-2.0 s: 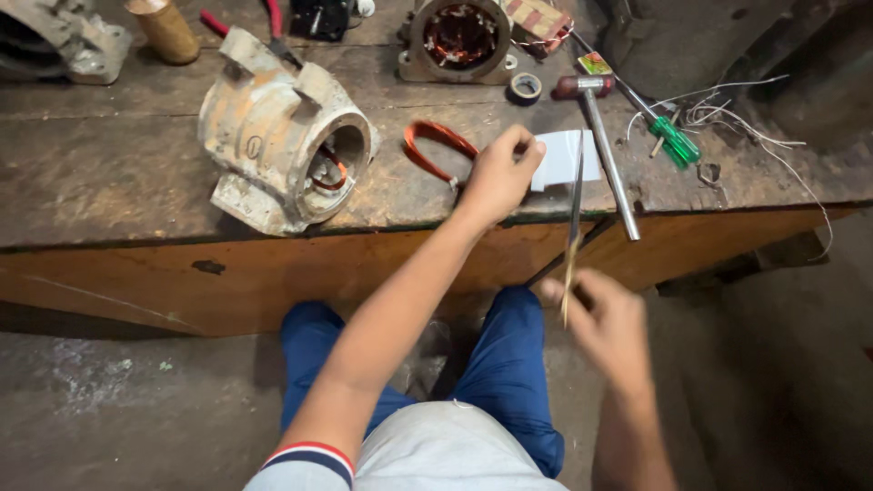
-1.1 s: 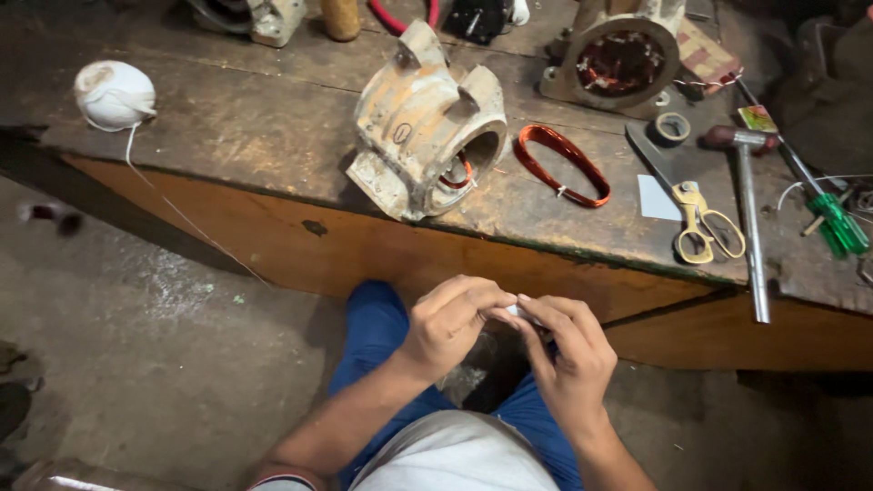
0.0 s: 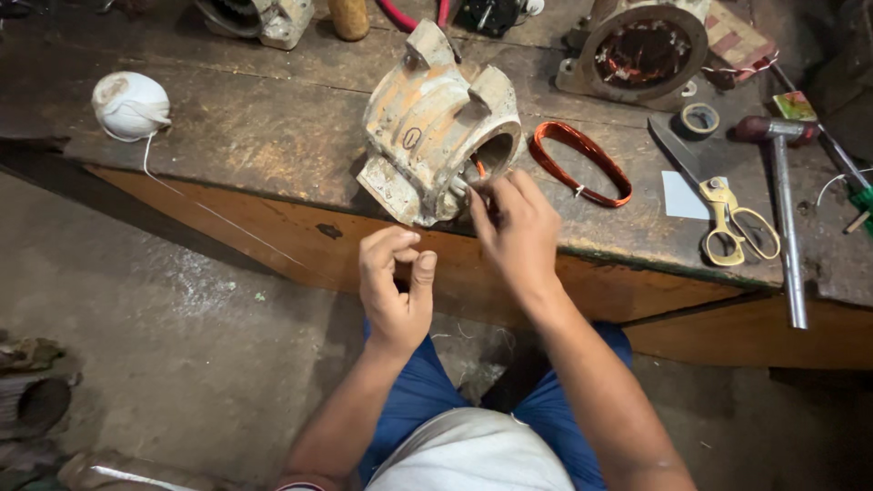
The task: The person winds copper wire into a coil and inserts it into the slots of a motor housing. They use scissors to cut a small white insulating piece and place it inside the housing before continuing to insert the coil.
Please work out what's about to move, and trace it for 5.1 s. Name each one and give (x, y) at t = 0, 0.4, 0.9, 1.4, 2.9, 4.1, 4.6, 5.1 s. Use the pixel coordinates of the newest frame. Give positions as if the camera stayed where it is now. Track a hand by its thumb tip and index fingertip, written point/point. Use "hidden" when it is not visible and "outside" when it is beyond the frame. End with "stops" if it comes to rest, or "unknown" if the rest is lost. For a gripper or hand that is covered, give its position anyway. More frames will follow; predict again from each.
copper wire coil: (581, 164) (581, 164) (581, 164) (576, 157) (637, 190) stops
copper wire coil: (479, 168) (479, 168) (479, 168) (479, 168) (454, 179) (469, 169) (471, 173) (474, 177)
left hand: (431, 253)/(406, 234) (441, 266)/(421, 248) (464, 276)/(445, 256) (416, 232)/(389, 215) (384, 89)/(392, 64) (410, 74)/(424, 92) (404, 76)/(424, 92) (383, 68)/(418, 82)
right hand: (473, 193)/(482, 188) (452, 194)/(470, 175) (459, 189)/(474, 178) (538, 190)/(544, 174) (499, 210)/(474, 188) (486, 173)/(492, 149) (485, 162)/(484, 143) (510, 148)/(523, 141)

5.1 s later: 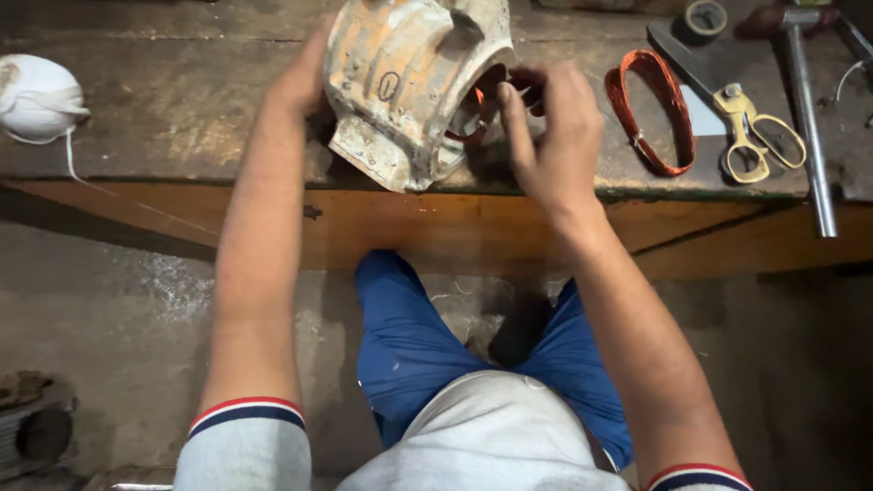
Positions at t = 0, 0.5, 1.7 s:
grey metal motor housing: (416, 82) (420, 93) (483, 111)
left hand: (330, 10)/(375, 22) (407, 179)/(318, 88) (474, 116)/(506, 36)
right hand: (505, 88)/(519, 76) (526, 103)/(538, 68) (567, 99)/(566, 70)

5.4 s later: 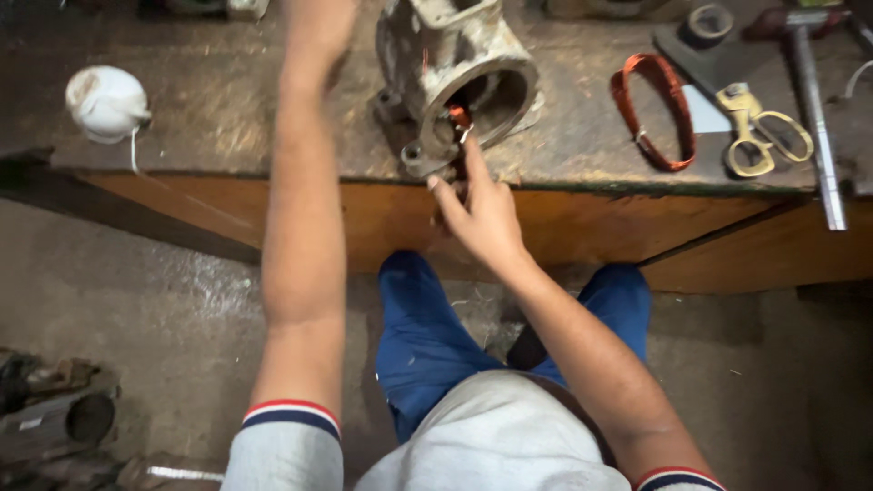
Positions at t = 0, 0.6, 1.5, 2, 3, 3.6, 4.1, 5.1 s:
grey metal motor housing: (453, 75) (451, 66) (457, 59) (461, 59) (457, 51) (460, 50) (459, 53) (453, 47)
left hand: (357, 5)/outside (422, 23)/outside outside outside (429, 49)/(442, 26) (434, 39)/(447, 37) (433, 51)/(448, 43) (427, 10)/(444, 14)
right hand: (434, 184)/(469, 129) (432, 174)/(466, 124) (497, 125)/(474, 88) (493, 138)/(475, 95) (482, 119)/(491, 95) (484, 119)/(493, 95) (483, 119)/(495, 95) (478, 106)/(477, 84)

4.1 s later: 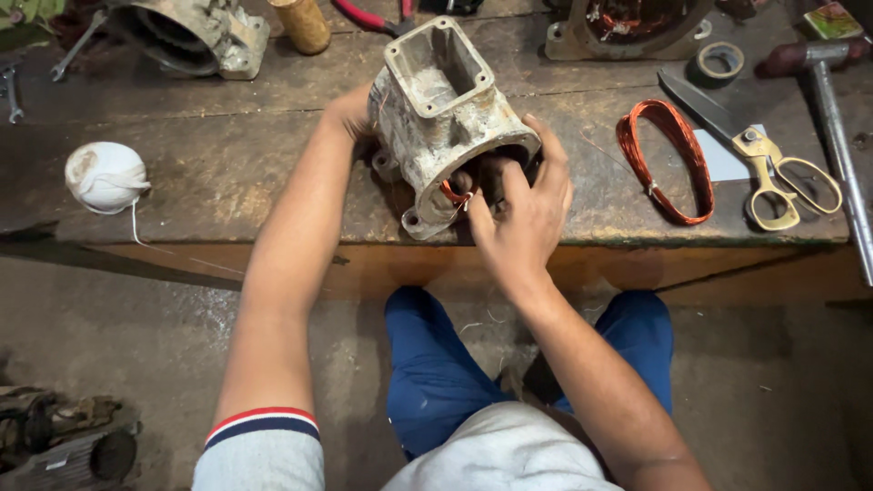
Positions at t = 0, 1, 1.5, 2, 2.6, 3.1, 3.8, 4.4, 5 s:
left hand: (425, 108)/(440, 96) (416, 67)/(434, 66) (422, 99)/(433, 93) (422, 104)/(434, 101) (424, 92)/(438, 80) (425, 98)/(439, 86) (431, 111)/(448, 97) (429, 106)/(445, 96) (431, 98)/(448, 88)
right hand: (479, 193)/(491, 169) (473, 185)/(470, 166) (466, 187)/(471, 166) (476, 188)/(470, 179) (477, 185)/(469, 174) (475, 199)/(471, 179) (462, 182)/(467, 163) (475, 203)/(469, 171) (483, 211)/(477, 183)

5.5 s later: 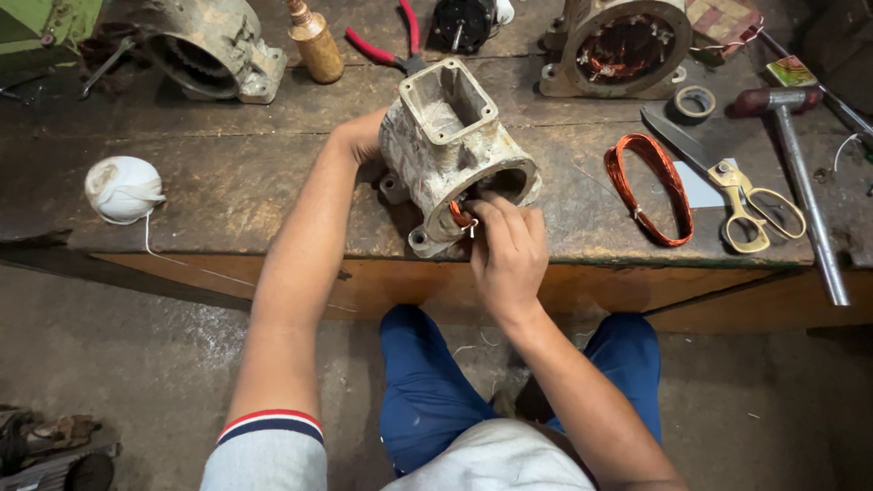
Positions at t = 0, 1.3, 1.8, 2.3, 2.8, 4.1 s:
left hand: (436, 139)/(451, 124) (428, 143)/(443, 127) (427, 137)/(441, 125) (424, 153)/(441, 129) (428, 141)/(442, 130) (427, 159)/(443, 133)
right hand: (486, 234)/(477, 203) (467, 227)/(472, 194) (470, 221)/(477, 208) (476, 222)/(473, 196) (483, 216)/(470, 191) (476, 218)/(475, 198)

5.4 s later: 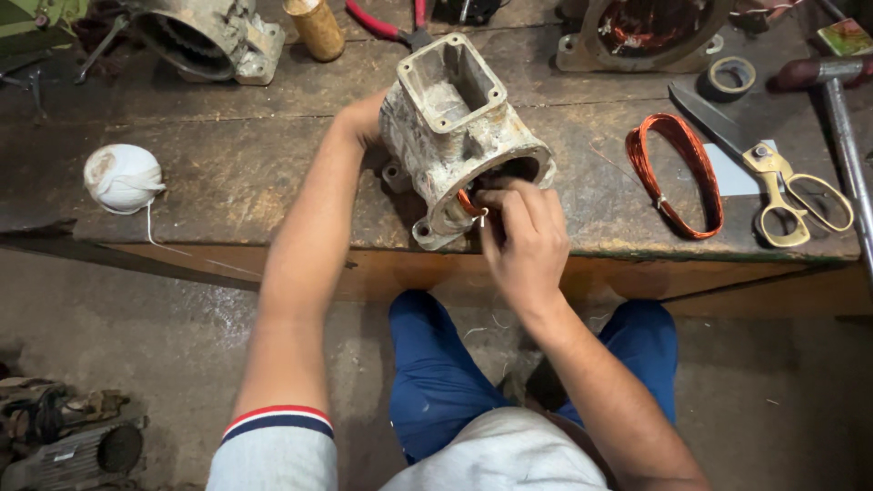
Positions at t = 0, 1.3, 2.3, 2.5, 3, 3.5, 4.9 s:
brass-handled scissors: (764, 160) (764, 160) (764, 160) (764, 160) (764, 160) (793, 209) (690, 359)
copper wire coil: (674, 176) (674, 176) (674, 176) (674, 176) (674, 176) (686, 188) (721, 212)
white insulating paper sheet: (731, 172) (731, 172) (731, 172) (731, 172) (731, 172) (731, 172) (749, 271)
left hand: (440, 118)/(454, 102) (434, 101)/(448, 94) (428, 76)/(454, 88) (433, 72)/(454, 75) (535, 397)/(513, 376) (714, 292)/(713, 259) (738, 295)/(733, 273)
right hand: (491, 215)/(489, 197) (496, 211)/(483, 179) (465, 208)/(508, 211) (473, 216)/(509, 211) (763, 268)/(799, 247) (805, 304)/(820, 299) (677, 438)/(665, 424)

